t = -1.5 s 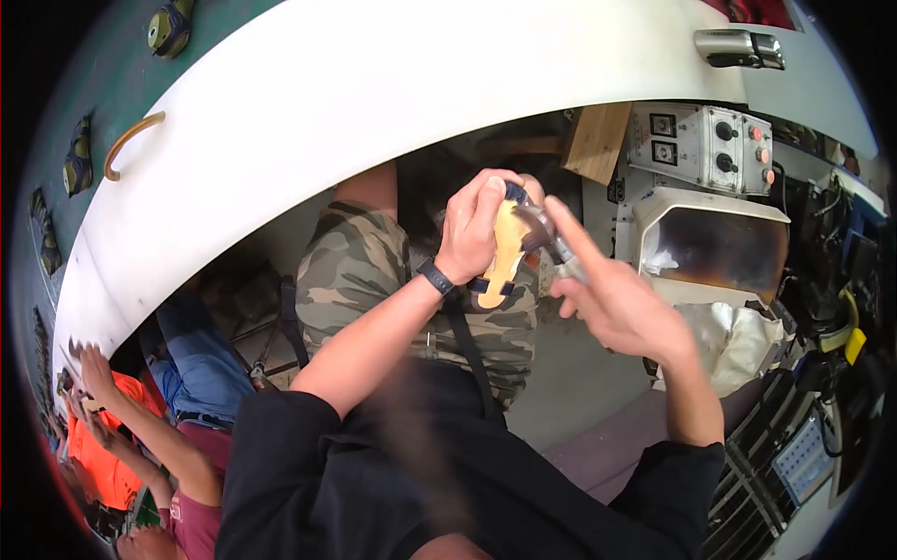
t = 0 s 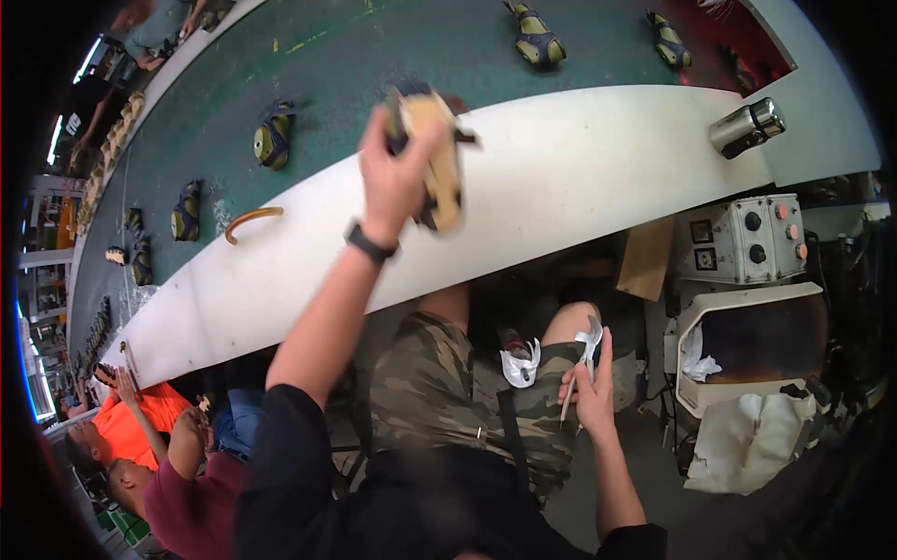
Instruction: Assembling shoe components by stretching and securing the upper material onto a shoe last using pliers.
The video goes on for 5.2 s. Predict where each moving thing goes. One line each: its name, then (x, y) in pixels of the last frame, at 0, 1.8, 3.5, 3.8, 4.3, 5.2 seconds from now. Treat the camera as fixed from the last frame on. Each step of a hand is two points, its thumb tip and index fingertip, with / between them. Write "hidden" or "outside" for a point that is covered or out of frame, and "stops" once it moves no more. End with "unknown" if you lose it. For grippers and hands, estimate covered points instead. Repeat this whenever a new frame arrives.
metal lasting pliers: (584, 358) (614, 347) (607, 417) (598, 396) (575, 369) (545, 383)
navy sandal on green last: (428, 157) (314, 114) stops
navy sandal on green last: (535, 36) (619, 396) (570, 451) (552, 434) (547, 410) (537, 358)
left hand: (442, 128)/(425, 111) (539, 311)/(572, 281) (539, 280)/(617, 267) (514, 276)/(586, 273) (536, 283)/(574, 281) (537, 269)/(553, 270)
right hand: (581, 363)/(607, 330) (587, 389)/(598, 336) (520, 429)/(603, 409) (513, 426)/(594, 397) (566, 387)/(559, 357) (542, 353)/(541, 349)

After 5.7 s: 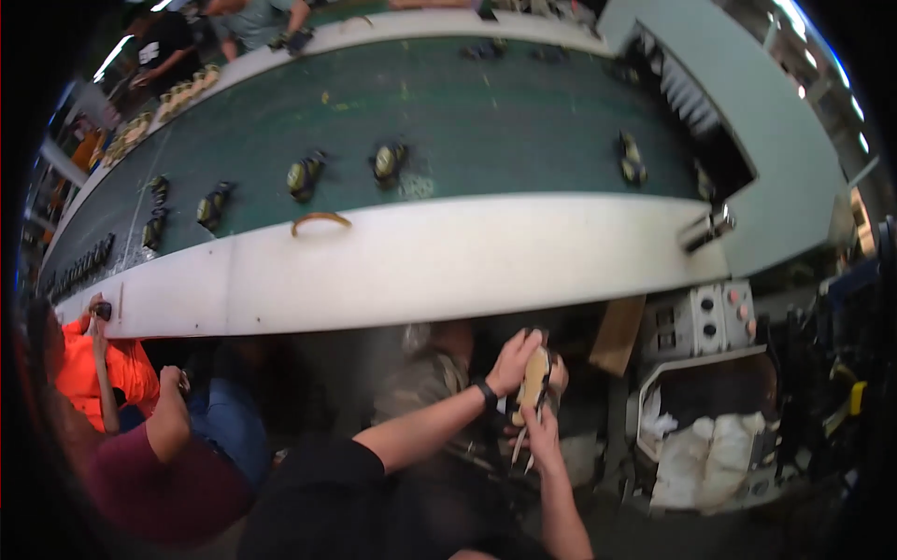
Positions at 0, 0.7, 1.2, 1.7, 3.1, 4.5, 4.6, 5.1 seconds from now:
metal lasting pliers: (524, 437) (559, 382) (556, 384) (560, 380) (568, 377) (553, 372) stops
right hand: (524, 407)/(522, 404) (558, 387)/(548, 385) (548, 395)/(544, 391) (566, 410)/(572, 400) (563, 389)/(576, 342) (570, 403)/(556, 354) stops

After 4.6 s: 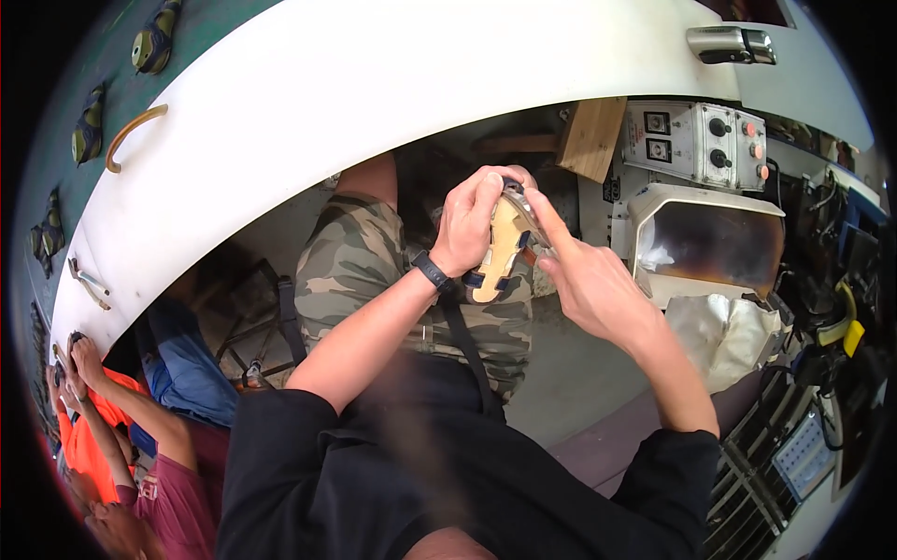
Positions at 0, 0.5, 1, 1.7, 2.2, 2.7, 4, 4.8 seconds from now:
metal lasting pliers: (531, 224) (532, 232) (589, 161) (532, 149) (590, 225) (507, 264) (533, 260) (676, 263)
navy sandal on green last: (502, 242) (503, 246) (493, 235) (499, 237) (496, 241) outside outside outside
navy sandal on green last: hidden hidden hidden hidden outside outside outside (555, 329)
left hand: (497, 172)/(521, 186) (500, 175)/(523, 179) (488, 168)/(517, 174) (478, 163)/(513, 177) (508, 223)/(496, 182) outside outside (498, 243)/(556, 263)
right hand: (552, 266)/(537, 193) (551, 271)/(544, 197) (592, 223)/(601, 125) (538, 219)/(536, 142) (577, 246)/(614, 202) (506, 282)/(528, 237) (516, 277)/(525, 251) (613, 302)/(647, 258)

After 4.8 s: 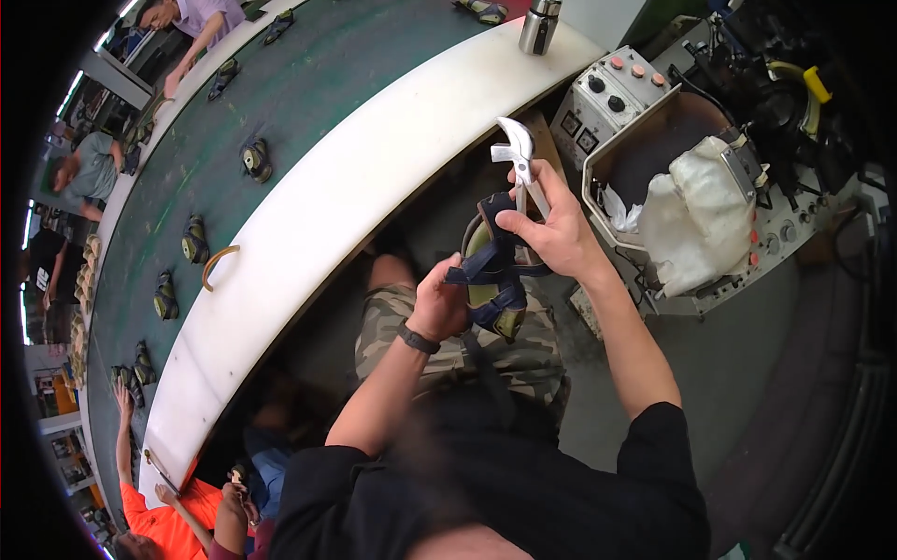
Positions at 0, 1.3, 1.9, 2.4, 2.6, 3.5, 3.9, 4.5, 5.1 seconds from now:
metal lasting pliers: (521, 165) (525, 256) (511, 267) (505, 268) (501, 273) (485, 304) (493, 306) (488, 313) (517, 243)
navy sandal on green last: (493, 269) (474, 245) (454, 265) (442, 265) (461, 269) (454, 252) (457, 254) (457, 253) (464, 250)
left hand: (438, 243)/(496, 242) (414, 230)/(476, 211) (413, 208)/(464, 193) (390, 209)/(440, 186) (402, 215)/(459, 190) (429, 205)/(443, 210) (432, 211)/(443, 216) (438, 212)/(450, 211) (448, 212)/(459, 207)
right hand: (496, 216)/(509, 180) (469, 313)/(508, 260) (448, 329)/(495, 276) (451, 323)/(490, 269) (496, 312)/(475, 276) (465, 276)/(470, 282) (469, 277)/(472, 279) (468, 276)/(472, 287) (506, 255)/(505, 251)

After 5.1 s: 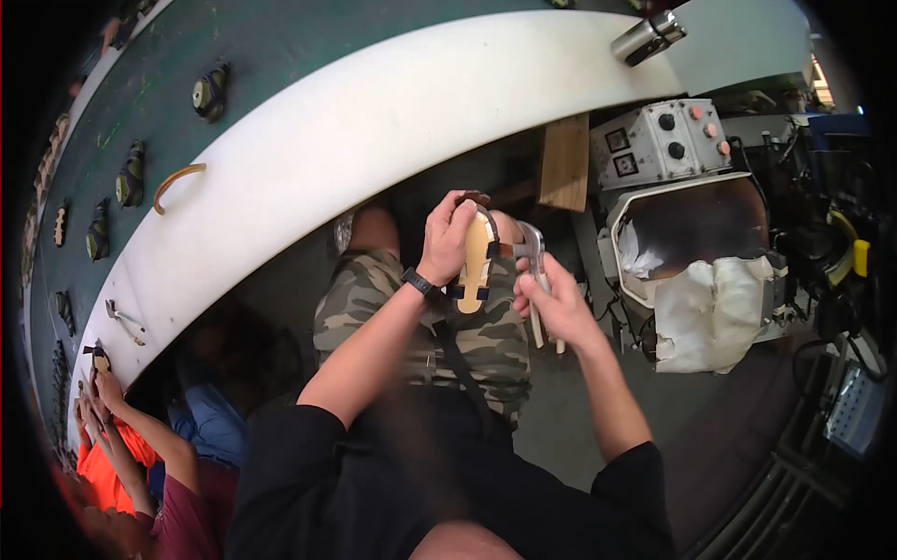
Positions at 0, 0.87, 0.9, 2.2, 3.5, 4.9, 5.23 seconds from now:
metal lasting pliers: (535, 269) (507, 257) (507, 258) (528, 220) (511, 249) (496, 248) (524, 242)
left hand: (472, 205)/(485, 202) (467, 220)/(479, 214) (467, 220)/(478, 214) (466, 223)/(481, 214) (465, 221)/(484, 201) (458, 210)/(488, 216) (457, 207)/(487, 214)
right hand: (520, 278)/(518, 270) (495, 270)/(492, 264) (496, 270)/(493, 264) (535, 265)/(528, 224) (513, 269)/(498, 210) (517, 281)/(498, 220) (533, 261)/(511, 196)

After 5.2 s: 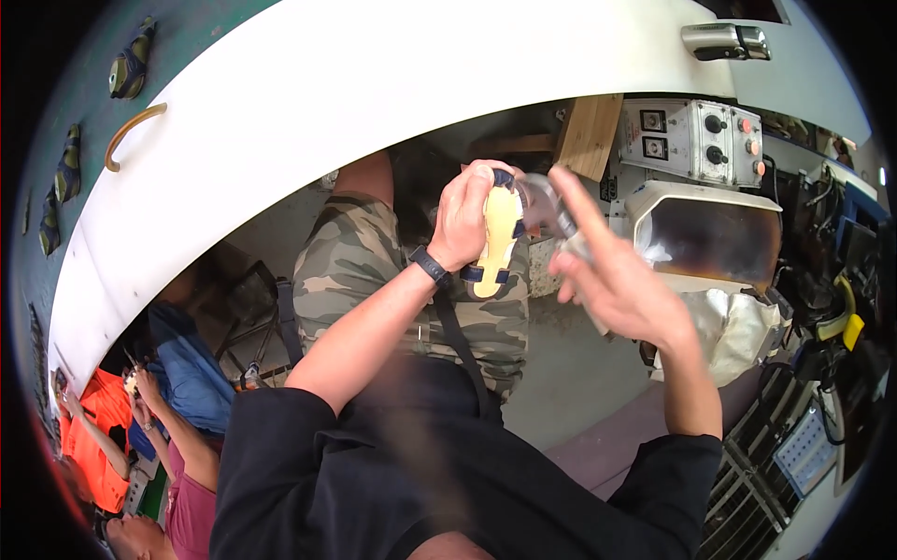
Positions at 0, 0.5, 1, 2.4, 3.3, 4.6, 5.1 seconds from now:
metal lasting pliers: (563, 231) (540, 154) (521, 144) (531, 257) hidden hidden (397, 217)
navy sandal on green last: (496, 234) (495, 234) (494, 232) outside outside stops
left hand: (483, 167)/(515, 177) (479, 165)/(504, 172) (466, 159)/(500, 171) outside (251, 29)/(240, 28) (238, 39)/(227, 33) (244, 43)/(231, 40)
right hand: (571, 256)/(558, 171) (536, 213)/(545, 139) (532, 208)/(524, 129) (524, 275)/(557, 230) (426, 285)/(419, 269) (404, 219)/(417, 212) (393, 216)/(403, 210)

